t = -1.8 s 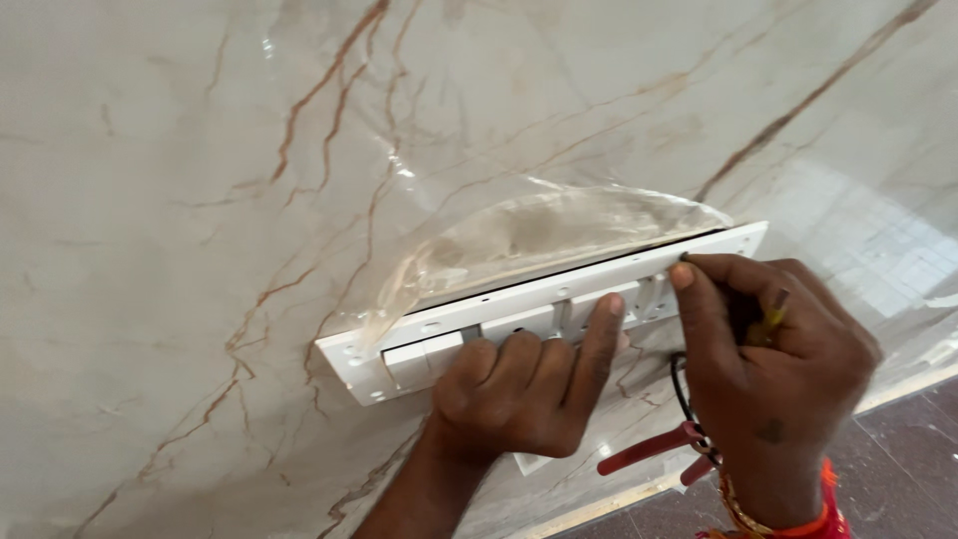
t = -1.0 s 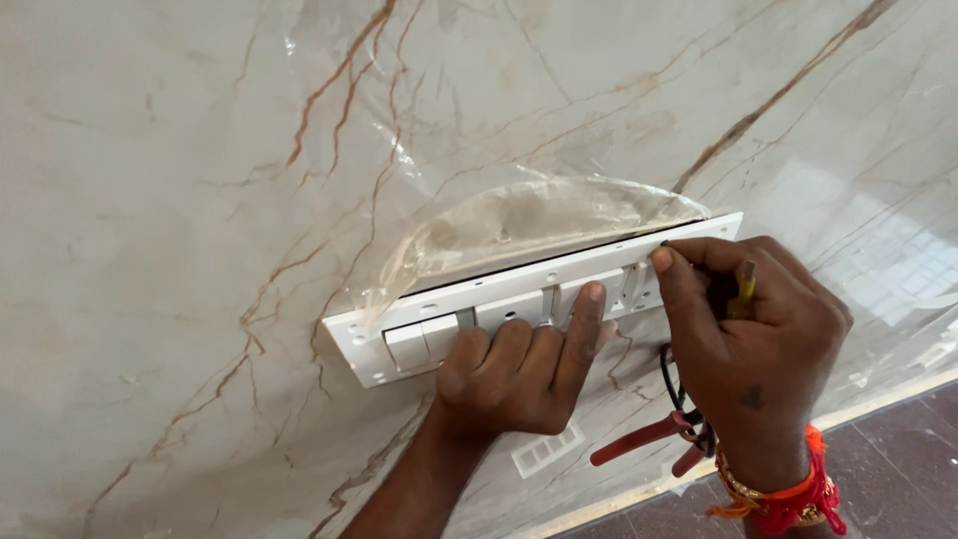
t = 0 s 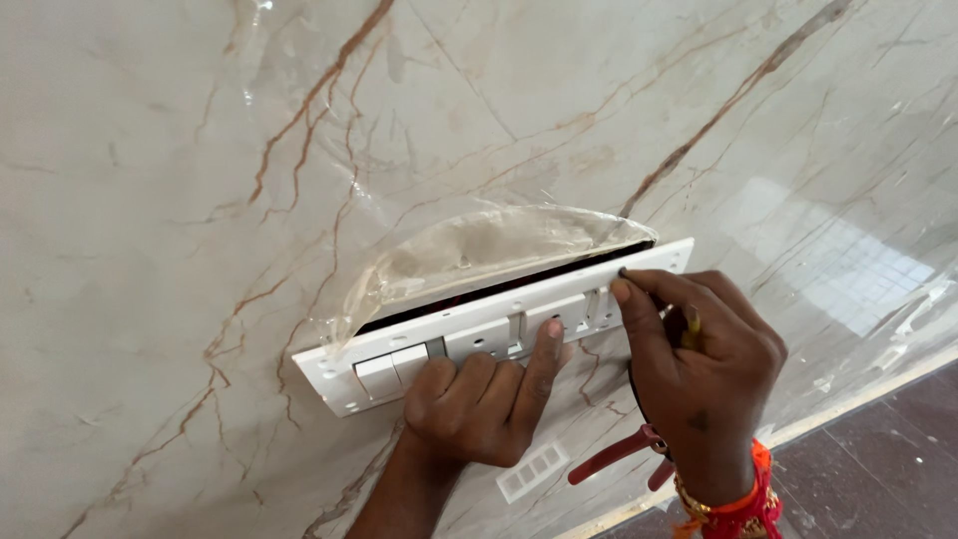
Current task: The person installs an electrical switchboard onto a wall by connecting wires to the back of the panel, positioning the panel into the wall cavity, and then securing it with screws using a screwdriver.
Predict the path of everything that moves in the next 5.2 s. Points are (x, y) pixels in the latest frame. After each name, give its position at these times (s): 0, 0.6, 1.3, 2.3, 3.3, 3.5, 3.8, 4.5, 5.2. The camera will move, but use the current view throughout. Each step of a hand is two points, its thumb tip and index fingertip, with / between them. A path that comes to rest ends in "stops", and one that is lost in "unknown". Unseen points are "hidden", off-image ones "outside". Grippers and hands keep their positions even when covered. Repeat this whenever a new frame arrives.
yellow screwdriver: (692, 331) (690, 318) (677, 300) (736, 277) (688, 432) (694, 364) (692, 344) (684, 371) (671, 344)
left hand: (552, 343)/(554, 319) (543, 336)/(547, 319) (531, 336)/(544, 317) (550, 341)/(510, 314) (544, 347)/(510, 317) (543, 349)/(510, 319) (545, 347)/(509, 316) (532, 345)/(501, 307) (518, 353)/(494, 310)
right hand: (624, 280)/(635, 266) (619, 273)/(631, 260) (617, 269)/(629, 267) (624, 268)/(675, 247) (654, 431)/(638, 415) (689, 382)/(688, 337) (675, 335)/(700, 314) (652, 398)/(661, 372) (653, 337)/(682, 321)

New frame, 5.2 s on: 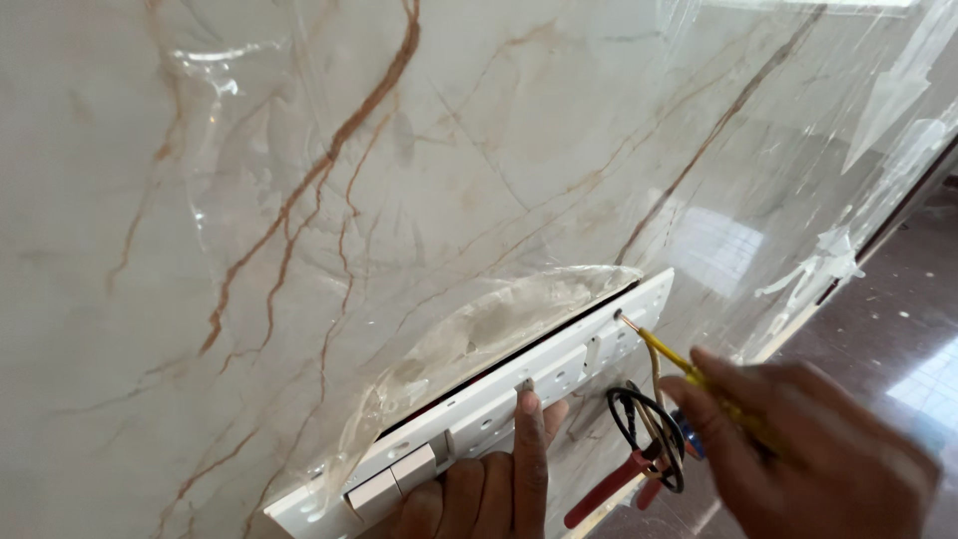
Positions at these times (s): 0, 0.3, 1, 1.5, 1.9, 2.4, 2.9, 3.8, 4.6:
white switchboard panel: (512, 397) (507, 398) (492, 387) (523, 384) (523, 384) (523, 384) (523, 384) (537, 370) (534, 339)
yellow screwdriver: (704, 382) (703, 380) (684, 382) (710, 509) outside outside outside (528, 509) (574, 370)
black screw: (618, 314) (616, 313) (609, 316) (639, 292) stops
black screw: hidden hidden hidden hidden outside outside outside (456, 511) hidden
left hand: (540, 424)/(515, 387) (534, 426)/(512, 392) (521, 422)/(506, 431) (590, 538)/outside outside outside outside outside/(381, 526) outside/(447, 455)
right hand: (685, 379)/(707, 355) (674, 375)/(715, 347) (648, 389)/(668, 364) (679, 529)/(691, 518) outside outside outside (474, 534)/(460, 519) (551, 376)/(512, 383)

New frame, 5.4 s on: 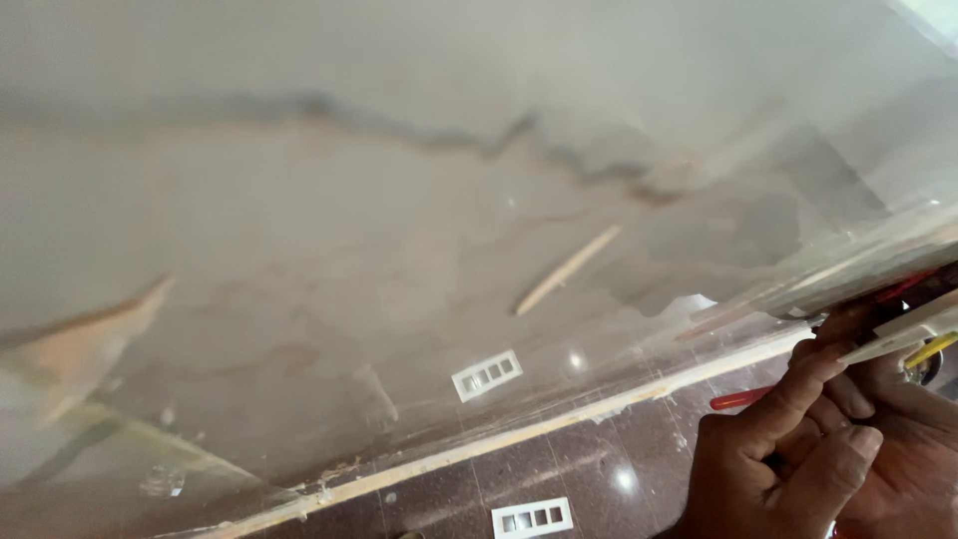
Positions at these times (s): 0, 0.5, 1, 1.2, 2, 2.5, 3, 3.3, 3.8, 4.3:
white switchboard panel: (921, 326) outside outside outside (940, 276) (947, 293) outside outside outside outside
yellow screwdriver: (928, 350) outside outside outside (817, 367) (820, 418) (859, 408) (890, 385) (765, 500) (843, 451)
black screw: hidden hidden hidden hidden (785, 317) (790, 335) (820, 357) (824, 345) (803, 386) (785, 421)
left hand: (867, 442)/(849, 358) (853, 476)/(850, 360) (866, 516)/(865, 372) (860, 513)/(874, 359) (711, 334)/(716, 317) (726, 343)/(697, 323) (778, 352)/(912, 327) (762, 373)/outside (780, 366)/outside (774, 344)/outside
right hand: (888, 352)/(837, 353) (921, 348)/(875, 332) (923, 345)/(878, 311) (910, 349)/(881, 317) (798, 327)/(774, 340) (757, 357)/(799, 342) (823, 374)/(830, 360) (838, 360)/(828, 332) (756, 471)/(768, 481) (790, 446)/(774, 416)

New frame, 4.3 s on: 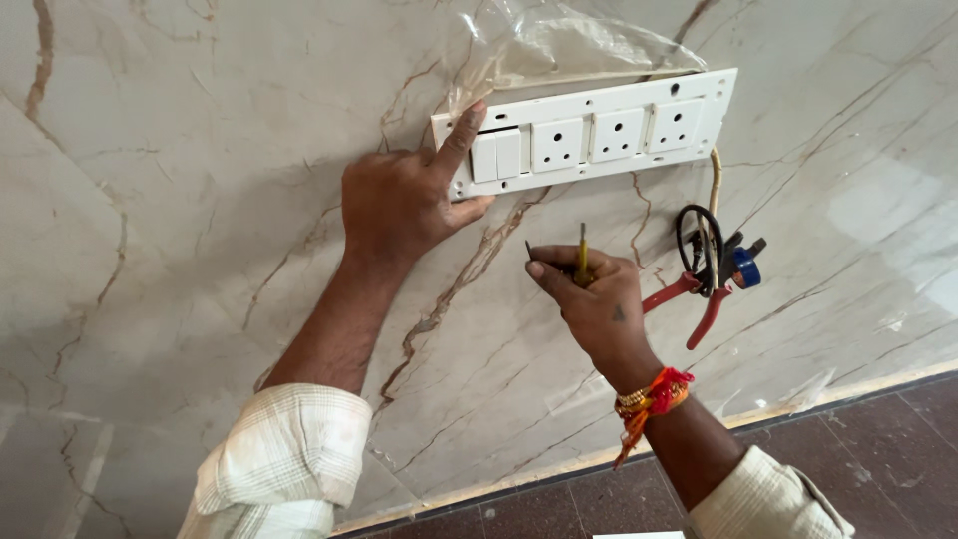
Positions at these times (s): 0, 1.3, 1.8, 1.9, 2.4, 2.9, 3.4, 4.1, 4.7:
yellow screwdriver: (582, 262) (513, 279) (575, 222) (572, 215) (558, 198) (558, 203) (539, 191) (592, 209) (586, 221)
black screw: (528, 252) (491, 252) (511, 199) (511, 195) (506, 189) (507, 191) (507, 190) (526, 195) (520, 207)
left hand: (488, 201)/(479, 102) (492, 230)/(483, 118) (491, 223)/(482, 117) (494, 222)/(483, 118) (490, 220)/(479, 113) stops
right hand: (531, 264)/(531, 256) (519, 273)/(510, 270) (526, 218)/(526, 207) (525, 212)/(524, 201) (512, 200)/(513, 190) (517, 207)/(518, 197) (517, 205)/(514, 194) (538, 208)/(538, 198) (538, 220)/(536, 207)

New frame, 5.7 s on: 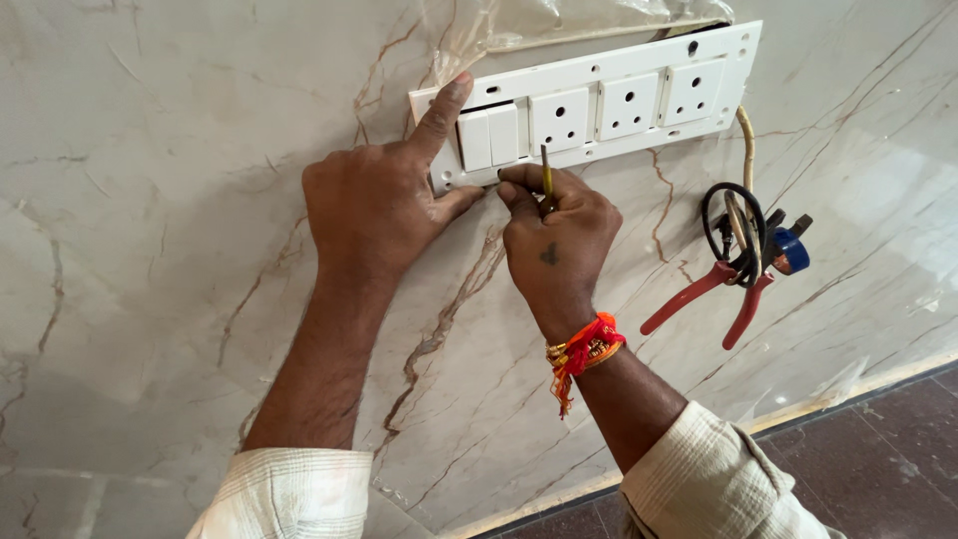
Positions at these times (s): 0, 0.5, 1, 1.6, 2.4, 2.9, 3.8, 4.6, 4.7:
white switchboard panel: (590, 109) (594, 105) (588, 98) (570, 95) (567, 108) (565, 102) (566, 113) (583, 103) (583, 103)
yellow screwdriver: (546, 181) (496, 202) (513, 220) (524, 284) (495, 201) (510, 214) (530, 228) (631, 297) (644, 314)
black screw: (500, 177) (503, 174) (489, 186) (489, 186) (474, 171) (483, 176) (497, 184) stops
black screw: hidden hidden hidden hidden hidden hidden hidden (541, 330) (571, 327)
left hand: (480, 201)/(459, 75) (491, 197)/(456, 73) (480, 193)/(450, 61) (491, 199)/(429, 65) (484, 183)/(419, 81) (476, 178)/(416, 76) (482, 188)/(410, 90) (496, 284)/(549, 257) (515, 274)/(570, 237)
right hand: (510, 183)/(509, 169) (493, 177)/(510, 184) (498, 205)/(525, 197) (510, 299)/(524, 288) (482, 215)/(483, 197) (484, 216)/(514, 200) (530, 217)/(535, 265) (562, 315)/(601, 335) (588, 324)/(605, 338)

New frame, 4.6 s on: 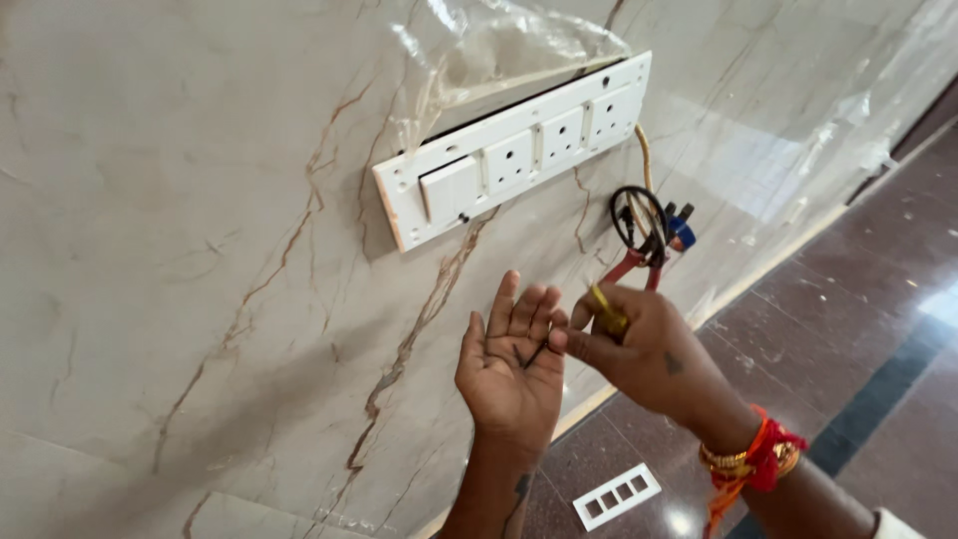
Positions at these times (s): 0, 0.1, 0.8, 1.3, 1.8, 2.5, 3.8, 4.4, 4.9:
yellow screwdriver: (606, 307) (616, 317) (709, 209) (693, 179) (681, 160) (670, 141) (629, 164) (655, 169) (684, 197)
black screw: (536, 353) (559, 343) (644, 220) (629, 176) (625, 159) (623, 152) hidden (614, 156) (629, 153)
left hand: (475, 317)/(515, 280) (496, 306)/(537, 263) (601, 213)/(600, 207) (563, 153)/(576, 180) (563, 153)/(572, 176) (580, 152)/(581, 167) (578, 165)/(595, 195) (598, 160)/(626, 182) (608, 159)/(627, 166)
right hand: (554, 337)/(587, 343) (576, 338)/(587, 344) (662, 227)/(652, 238) (641, 188)/(627, 181) (636, 172)/(619, 164) (632, 155)/(616, 152) (625, 151)/(637, 164) (643, 167)/(638, 184) (674, 204)/(674, 179)

